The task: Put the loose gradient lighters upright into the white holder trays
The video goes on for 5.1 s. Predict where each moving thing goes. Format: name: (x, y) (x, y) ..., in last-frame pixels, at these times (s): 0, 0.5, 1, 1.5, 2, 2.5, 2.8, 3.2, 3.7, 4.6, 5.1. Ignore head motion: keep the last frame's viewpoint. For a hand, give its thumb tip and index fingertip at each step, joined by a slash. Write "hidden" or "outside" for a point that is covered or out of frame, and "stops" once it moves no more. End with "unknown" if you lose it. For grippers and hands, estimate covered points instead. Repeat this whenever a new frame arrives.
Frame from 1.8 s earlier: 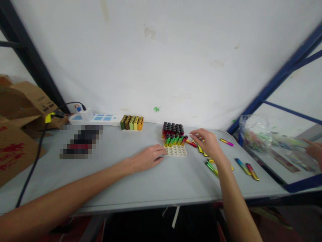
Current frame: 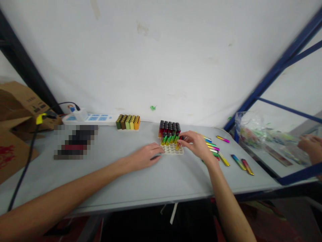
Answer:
red-gold gradient lighter: (180, 142) (172, 140) stops
blue-yellow gradient lighter: hidden hidden (198, 143) (198, 143) (192, 140) (187, 141) (180, 140) (177, 139) stops
right hand: (178, 140)/(179, 137) (169, 139)/(176, 140) (169, 139)/(176, 140) (197, 135)/(197, 135) (185, 142)/(186, 135) (186, 138)/(183, 134) (181, 141)/(182, 137) (180, 139)/(180, 135) (182, 138)/(180, 136) (186, 136)/(182, 131) (192, 143)/(188, 138)

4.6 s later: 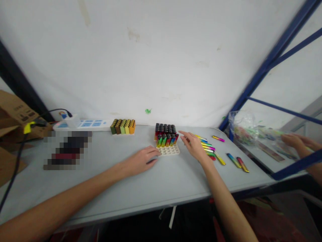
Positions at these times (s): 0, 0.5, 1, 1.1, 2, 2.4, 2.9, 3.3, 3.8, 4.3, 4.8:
green-yellow gradient lighter: hidden (190, 143) (185, 142) (186, 141) (176, 141) (175, 141) (178, 139) stops
blue-yellow gradient lighter: hidden hidden hidden hidden hidden hidden hidden (194, 147) (183, 143) (166, 143) (164, 144)
right hand: (182, 138)/(178, 133) (189, 144)/(185, 140) (185, 144)/(182, 138) (183, 142)/(181, 139) (180, 140)/(178, 135) (178, 142)/(175, 133) (196, 148)/(195, 148) (195, 150)/(194, 146) (182, 147)/(181, 143) (169, 144)/(168, 140) (167, 145)/(165, 141)

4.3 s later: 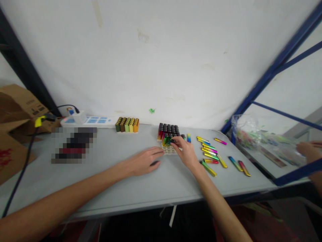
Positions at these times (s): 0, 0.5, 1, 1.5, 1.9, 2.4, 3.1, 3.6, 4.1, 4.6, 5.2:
green-yellow gradient lighter: (209, 168) (209, 168) (209, 168) (209, 168) (209, 168) (207, 167) (182, 146) (170, 144) stops
right hand: (172, 144)/(171, 140) (171, 145)/(168, 141) (171, 146)/(167, 141) (168, 148)/(166, 135) (184, 144)/(182, 140) (203, 165)/(201, 161) (182, 147)/(182, 144) (174, 143)/(174, 141) (176, 141)/(175, 139) (173, 144)/(169, 137) (205, 145)/(205, 139)

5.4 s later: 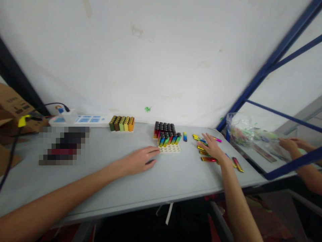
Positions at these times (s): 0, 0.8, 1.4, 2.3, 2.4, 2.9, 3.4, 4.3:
blue-yellow gradient lighter: hidden (194, 139) (181, 140) (171, 142) stops
right hand: (200, 143)/(202, 135) (191, 138)/(190, 139) (181, 140)/(180, 138) (172, 141)/(172, 138) (173, 141)/(171, 137) (190, 141)/(187, 140) (190, 143)/(189, 142) (181, 143)/(181, 141)

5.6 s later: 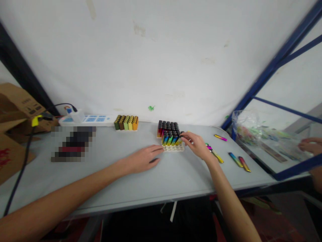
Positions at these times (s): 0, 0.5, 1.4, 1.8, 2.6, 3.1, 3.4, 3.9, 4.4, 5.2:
green-yellow gradient lighter: hidden hidden (199, 142) (194, 142) (185, 149) (186, 145) (184, 144) (181, 141) stops
right hand: (182, 139)/(180, 137) (193, 137)/(189, 134) (200, 144)/(198, 141) (198, 138)/(198, 137) (184, 146)/(183, 142) (187, 146)/(186, 142) (185, 144)/(185, 140) (185, 140)/(182, 137) (185, 140)/(181, 135) (186, 140)/(182, 138)

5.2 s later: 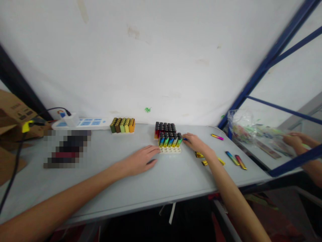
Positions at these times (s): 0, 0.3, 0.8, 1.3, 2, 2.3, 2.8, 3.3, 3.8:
blue-yellow gradient lighter: (187, 139) (195, 138) (185, 136) (174, 142) (168, 145) (168, 145) (168, 144) (163, 144) (162, 144)
right hand: (183, 140)/(179, 139) (192, 137)/(189, 137) (182, 138)/(184, 133) (169, 143)/(168, 138) (166, 145)/(161, 141) (166, 145)/(160, 140) (167, 144)/(159, 140) (166, 144)/(160, 140) (168, 143)/(162, 137)

